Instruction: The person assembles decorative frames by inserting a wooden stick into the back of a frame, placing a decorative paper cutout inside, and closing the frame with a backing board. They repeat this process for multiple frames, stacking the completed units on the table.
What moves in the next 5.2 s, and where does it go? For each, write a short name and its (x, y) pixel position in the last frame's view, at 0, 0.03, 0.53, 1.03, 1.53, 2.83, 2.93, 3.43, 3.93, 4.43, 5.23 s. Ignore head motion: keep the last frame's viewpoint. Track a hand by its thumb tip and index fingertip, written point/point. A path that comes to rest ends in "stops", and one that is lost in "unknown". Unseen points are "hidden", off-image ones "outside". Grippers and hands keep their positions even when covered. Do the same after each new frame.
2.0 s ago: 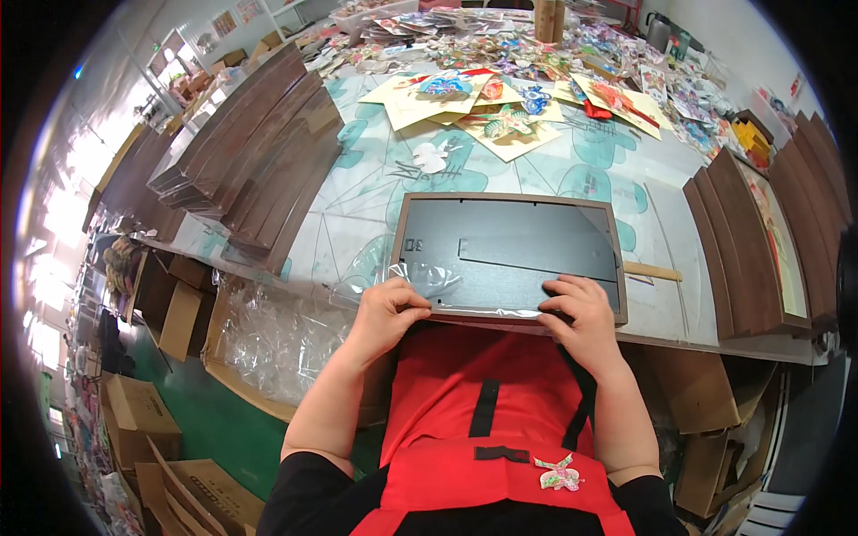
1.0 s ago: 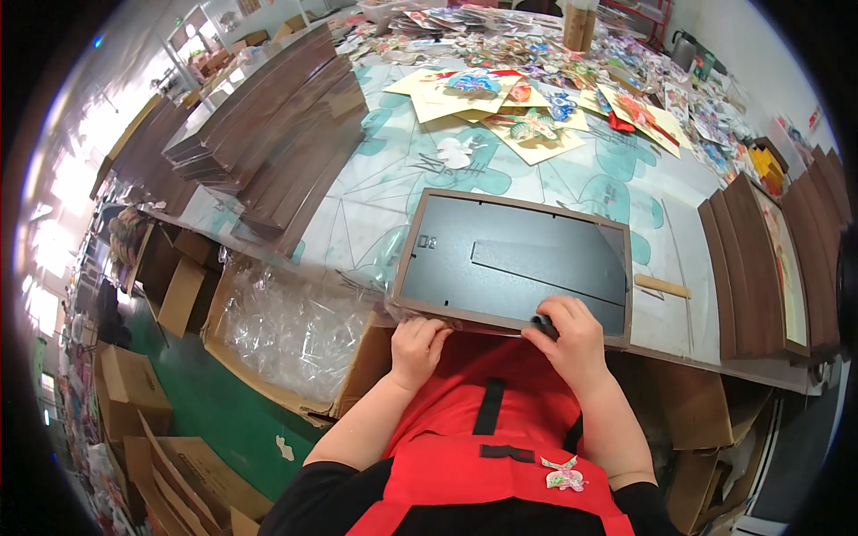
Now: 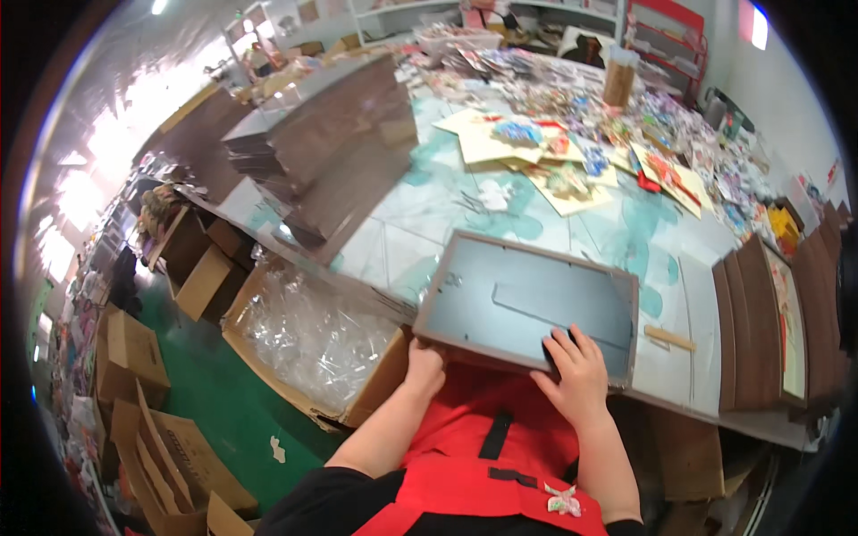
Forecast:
brown wooden picture frame: (528, 307) (535, 307) (638, 252) (722, 264) (724, 272) (552, 294) (553, 292) (567, 292) (579, 295) (574, 295) (571, 293)
black backing board: (528, 306) (535, 306) hidden hidden hidden (552, 293) (553, 292) (567, 292) (579, 295) (575, 294) (572, 292)
clear plastic wrap: (418, 301) (423, 295) (533, 311) (637, 325) (360, 310) hidden hidden hidden hidden hidden hidden
flat wooden stick: (669, 339) (669, 339) (669, 339) (669, 339) (669, 339) (669, 339) (669, 339) (669, 339) (707, 317) (549, 322) (541, 317)
left hand: (451, 338)/(448, 324) (453, 340)/(449, 326) (606, 307)/(631, 290) (592, 371)/(597, 368) (331, 332)/(332, 324) (373, 316)/(376, 304) (397, 317)/(399, 300) (476, 332)/(482, 307) (508, 338)/(512, 315) (506, 333)/(513, 297) (503, 321)/(503, 302)
right hand: (542, 372)/(555, 341) (543, 375)/(556, 342) (620, 365)/(667, 315) (684, 352)/(710, 331) (726, 350)/(742, 328) (544, 348)/(549, 332) (593, 341)/(595, 328) (703, 368)/(712, 359) (703, 333)/(705, 327) (555, 323)/(568, 329) (559, 332)/(556, 323)

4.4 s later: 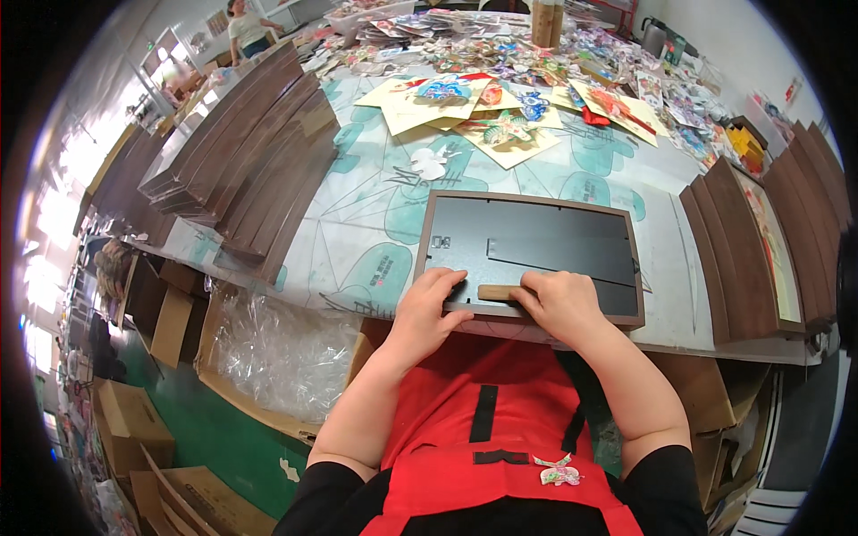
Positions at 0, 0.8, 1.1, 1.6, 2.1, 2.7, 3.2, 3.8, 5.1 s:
brown wooden picture frame: (530, 257) (526, 256) (530, 256) (528, 256) (527, 254) (529, 257) (529, 257) (510, 253) (509, 252)
black backing board: (530, 256) (525, 255) (530, 255) (528, 254) (527, 254) (529, 257) (529, 257) (510, 253) (509, 251)
flat wooden stick: (508, 293) (495, 290) (455, 264) (433, 260) (494, 215) (566, 225) (569, 218) (590, 305) (537, 312)
left hand: (466, 313)/(463, 274) (458, 302)/(453, 283) (430, 273)/(421, 248) (429, 274)/(422, 245) (430, 276)/(423, 247) (427, 274)/(420, 245) (426, 277)/(421, 245) (500, 316)/(507, 272) (513, 330)/(521, 303)
right hand: (516, 291)/(532, 293) (522, 300)/(517, 291) (483, 271)/(462, 257) (457, 280)/(442, 265) (515, 233)/(504, 213) (577, 248)/(570, 227) (578, 232)/(575, 217) (601, 312)/(602, 314) (547, 310)/(558, 318)

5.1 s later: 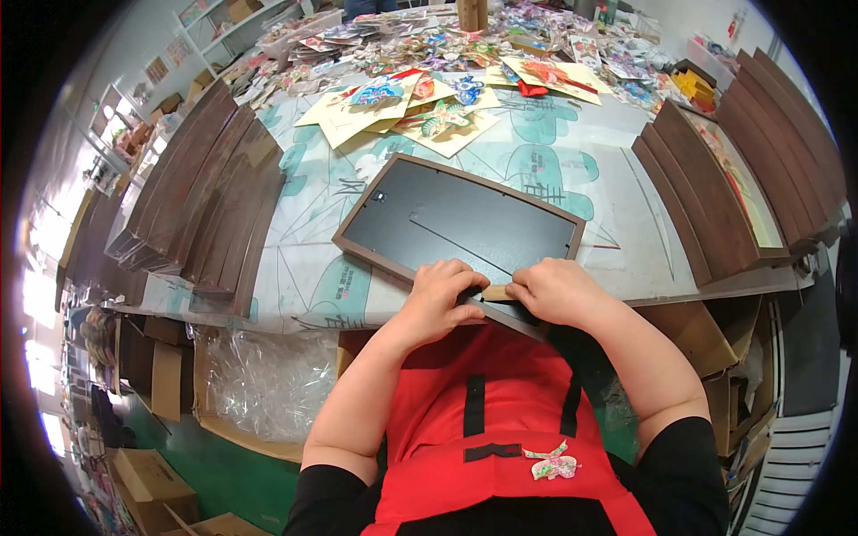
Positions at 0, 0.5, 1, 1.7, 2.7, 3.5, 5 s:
flat wooden stick: (501, 292) (509, 300) (572, 256) (529, 297) (603, 238) (608, 246) (608, 246)
left hand: (482, 315)/(485, 287) (480, 324)/(479, 296) (456, 320)/(435, 324) (525, 329)/(517, 296) (408, 287)/(381, 260) (424, 295)/(401, 262) (431, 162)/(425, 161)
right hand: (512, 288)/(526, 294) (534, 311)/(537, 307) (584, 261)/(586, 266) (538, 290)/(560, 286) (578, 229)/(583, 221) (530, 242)/(544, 249) (534, 239)/(539, 242)

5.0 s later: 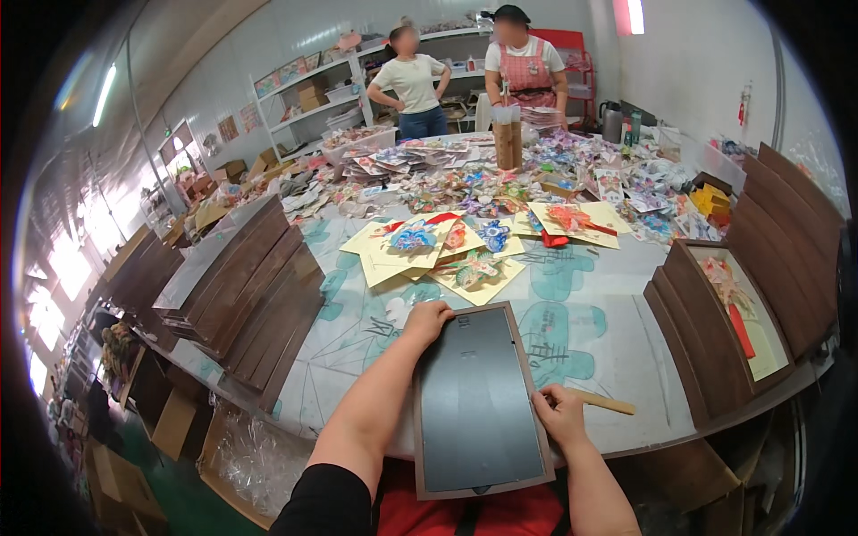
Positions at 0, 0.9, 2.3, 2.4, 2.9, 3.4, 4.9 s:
black backing board: (479, 397) (485, 395) (486, 390) (487, 391) (482, 392) (483, 388) (340, 406)
left hand: (453, 313)/(449, 311) (422, 355)/(420, 336) (428, 355)/(418, 337) (434, 374)/(420, 351) (427, 434)/(415, 407) (424, 425)/(418, 397) (308, 434)/(320, 418)
right hand: (534, 396)/(540, 397) (507, 337)/(524, 341) (526, 408)/(539, 381) (532, 427)/(546, 401) (527, 397)/(540, 391) (535, 397)/(542, 396) (548, 411)/(551, 406)

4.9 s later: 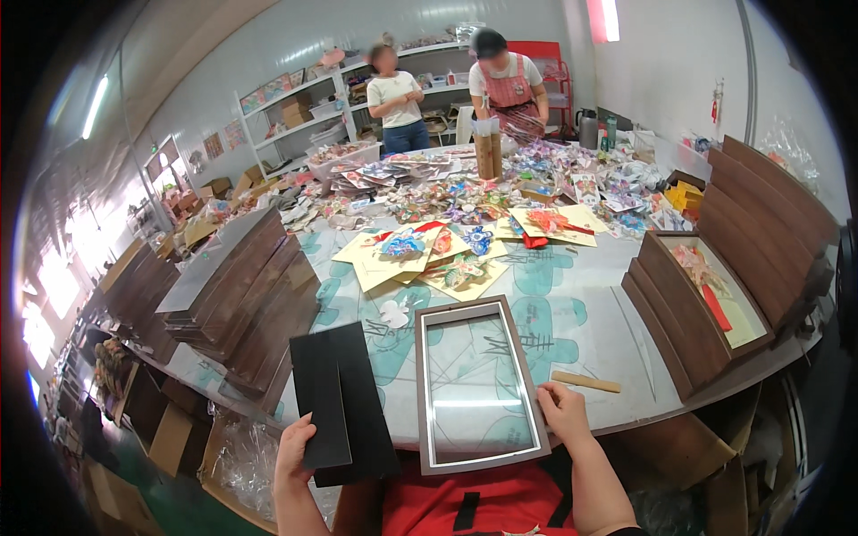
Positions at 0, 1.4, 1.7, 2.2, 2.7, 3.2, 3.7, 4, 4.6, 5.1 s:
brown wooden picture frame: (476, 382) (473, 353) (484, 381) (482, 371) (475, 357) stops
card with orange goldfish cutout: (554, 224) (554, 224) (554, 224) (554, 224) (554, 224) (554, 223) (539, 225) (537, 247) (538, 257) (559, 246)
card with blue cutout and red tassel: hidden hidden hidden hidden (529, 230) (529, 231) (528, 223) (525, 241) (506, 248) (506, 248)
left hand: (314, 428)/(325, 412) (434, 416)/(418, 386) (434, 413)/(425, 383) (434, 393)/(424, 370) (405, 350)/(405, 337) (408, 357)/(410, 342) (408, 359)/(411, 344) (408, 356)/(411, 342) (411, 354)/(413, 342) (415, 351)/(416, 339)
right hand: (538, 393)/(541, 389) (549, 441)/(561, 385) (552, 448)/(556, 414) (532, 439)/(543, 417) (553, 292)/(556, 283) (554, 233)/(553, 243) (518, 236)/(520, 230) (523, 279)/(520, 268) (585, 288)/(584, 286) (600, 272)/(601, 273)

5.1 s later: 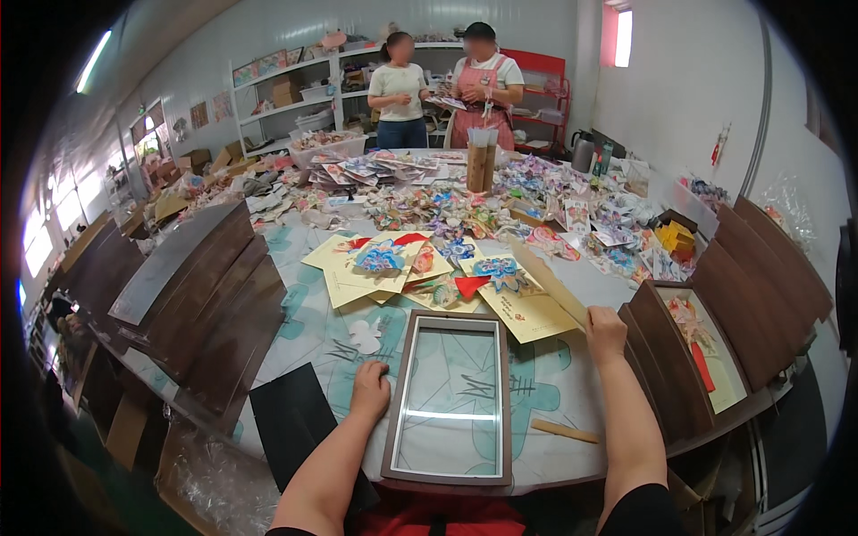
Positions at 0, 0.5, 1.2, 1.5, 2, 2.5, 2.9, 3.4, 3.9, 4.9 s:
card with orange goldfish cutout: (551, 285) (500, 397) (480, 427) (469, 440) (489, 429) (520, 406) (511, 415) (529, 424) (443, 443) (444, 432)
left hand: (383, 379)/(385, 366) (505, 413)/(476, 371) (420, 435)/(425, 385) (408, 437)/(416, 387) (450, 462)/(442, 445) (330, 485)/(334, 478) (314, 482)/(305, 460) (418, 477)/(420, 461) (431, 488)/(414, 464) (333, 502)/(328, 499)
right hand: (589, 316)/(590, 317) (567, 444)/(569, 436) (551, 455)/(553, 423) (560, 472)/(517, 458) (510, 468)/(506, 451) (542, 447)/(539, 429) (537, 450)/(534, 432) (554, 460)/(551, 440) (473, 495)/(465, 478) (488, 469)/(483, 447)

